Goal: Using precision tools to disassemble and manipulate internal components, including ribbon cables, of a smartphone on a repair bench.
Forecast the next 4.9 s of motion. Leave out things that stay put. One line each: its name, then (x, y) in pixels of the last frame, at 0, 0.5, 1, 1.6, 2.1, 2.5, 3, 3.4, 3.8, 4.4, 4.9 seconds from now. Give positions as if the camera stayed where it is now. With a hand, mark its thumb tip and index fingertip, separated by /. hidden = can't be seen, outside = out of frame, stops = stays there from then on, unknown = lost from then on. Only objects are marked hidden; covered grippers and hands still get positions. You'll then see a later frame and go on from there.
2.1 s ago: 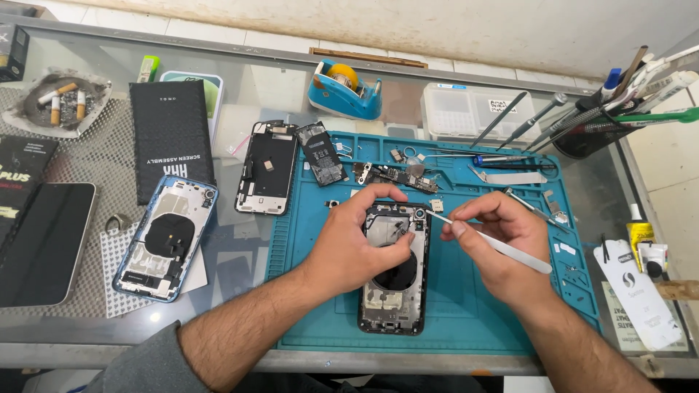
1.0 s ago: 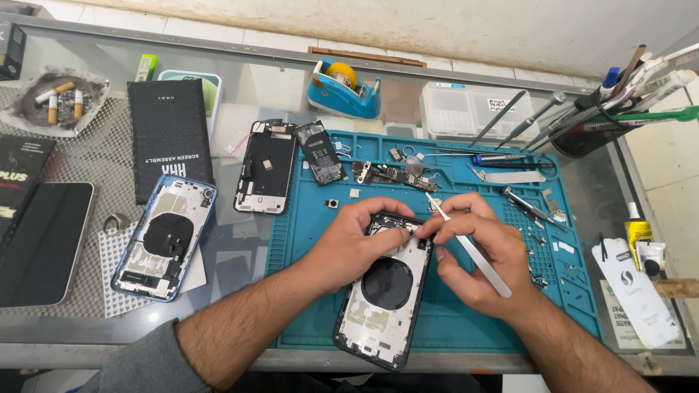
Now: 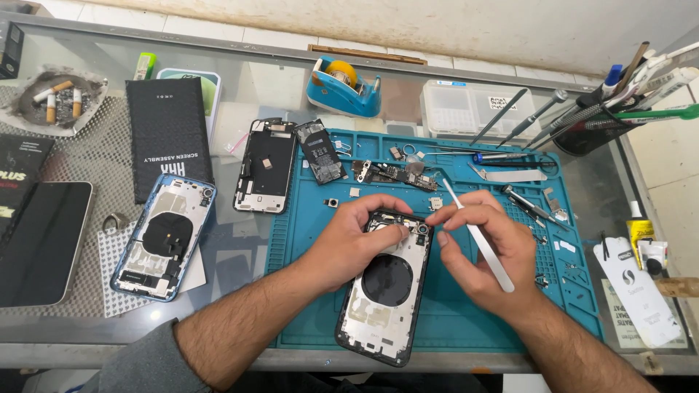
black phone housing: (386, 286) (404, 269) (403, 251) (386, 243) (388, 244) (402, 255) (413, 252) (425, 233) (427, 230) (430, 244) (433, 244)
silver tweezers: (481, 239) (492, 221) (498, 216) (492, 170) (477, 162) (487, 169) (504, 181) (523, 196) stops
blue-capped precision screwdriver: (503, 157) (503, 157) (503, 157) (503, 157) (503, 157) (493, 186) (501, 184) (578, 187) (527, 270) (519, 278) (589, 246)
left hand: (404, 234)/(411, 214) (391, 234)/(409, 194) (377, 192)/(395, 180) (354, 187)/(375, 184) (371, 188)/(379, 193) (387, 203)/(387, 212) (398, 203)/(388, 197) (381, 193)/(388, 182) (376, 194)/(398, 187) (386, 247)/(422, 219) (390, 246)/(414, 224)
right hand: (440, 231)/(445, 229) (463, 203)/(456, 196) (481, 194)/(471, 182) (503, 174)/(495, 164) (489, 163)/(481, 155) (491, 170)/(492, 169) (497, 172)/(501, 168) (532, 160)/(529, 151) (474, 230)/(466, 221) (473, 234)/(465, 228) (544, 208)/(528, 184)

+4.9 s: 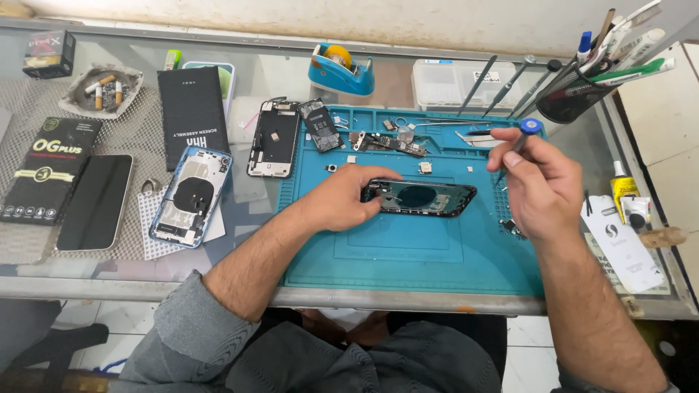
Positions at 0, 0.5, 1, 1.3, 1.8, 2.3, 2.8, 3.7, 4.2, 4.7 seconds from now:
black phone housing: (418, 198) (412, 200) (410, 199) (405, 200) (399, 200) (402, 200) stops
blue-capped precision screwdriver: (514, 151) (444, 188) (427, 187) (408, 190) (395, 190) (395, 188) (395, 188) (392, 189) (390, 190) (383, 189)
left hand: (380, 200)/(402, 182) (372, 205)/(404, 183) (364, 209)/(404, 180) (363, 209)/(404, 178) (363, 206)/(404, 177) (363, 211)/(403, 180) (363, 210)/(403, 178) (374, 207)/(405, 180) stops
right hand: (511, 154)/(496, 134) (440, 188)/(439, 159) (424, 198)/(451, 148) (414, 198)/(429, 162) (410, 199)/(422, 164) (413, 193)/(421, 161) (417, 192)/(422, 163) (416, 192)/(424, 165) (415, 192)/(416, 168) (416, 194)/(412, 171)

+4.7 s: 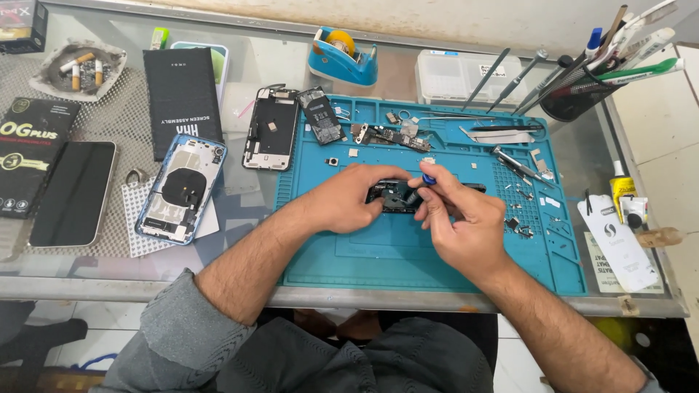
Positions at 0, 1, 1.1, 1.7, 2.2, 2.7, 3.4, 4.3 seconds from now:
right hand: (427, 190)/(424, 165) (416, 189)/(423, 159) (421, 186)/(429, 161) (426, 188)/(432, 160) (423, 191)/(428, 163) (424, 186)/(429, 158) (427, 189)/(431, 159) (424, 197)/(440, 156)

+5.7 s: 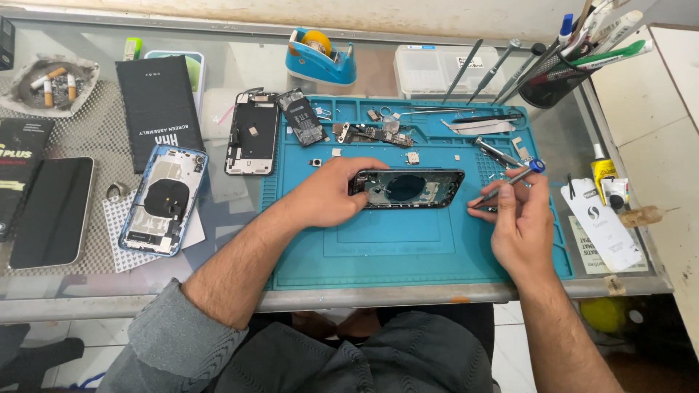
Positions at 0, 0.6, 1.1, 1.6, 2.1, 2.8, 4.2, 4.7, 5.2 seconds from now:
black phone housing: (407, 189) (408, 188) (407, 188) (407, 189) (399, 189) (400, 190) (399, 191) (399, 191) (393, 191)
blue-capped precision screwdriver: (506, 184) (512, 184) (513, 184) (448, 191) (401, 182) (402, 179) (393, 182) stops
right hand: (511, 187)/(507, 173) (518, 185)/(519, 168) (516, 185)/(519, 169) (437, 201)/(465, 153) (392, 194)/(410, 152) (393, 193)/(410, 153) (394, 186)/(395, 162) (390, 187)/(396, 162) (389, 185)/(395, 159)

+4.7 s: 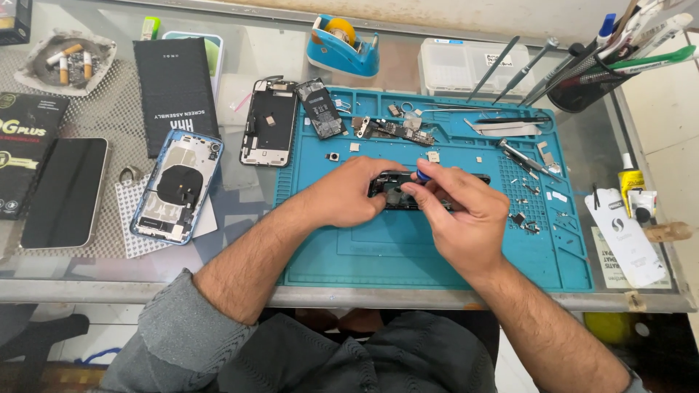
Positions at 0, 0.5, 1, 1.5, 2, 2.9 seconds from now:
blue-capped precision screwdriver: (416, 183) (415, 183) (417, 181) (417, 178) (416, 179) (529, 202)
right hand: (412, 187)/(421, 161) (410, 184)/(420, 157) (423, 182)/(427, 153) (412, 184)/(425, 153) (409, 191)/(423, 154) (507, 207)/(539, 179)

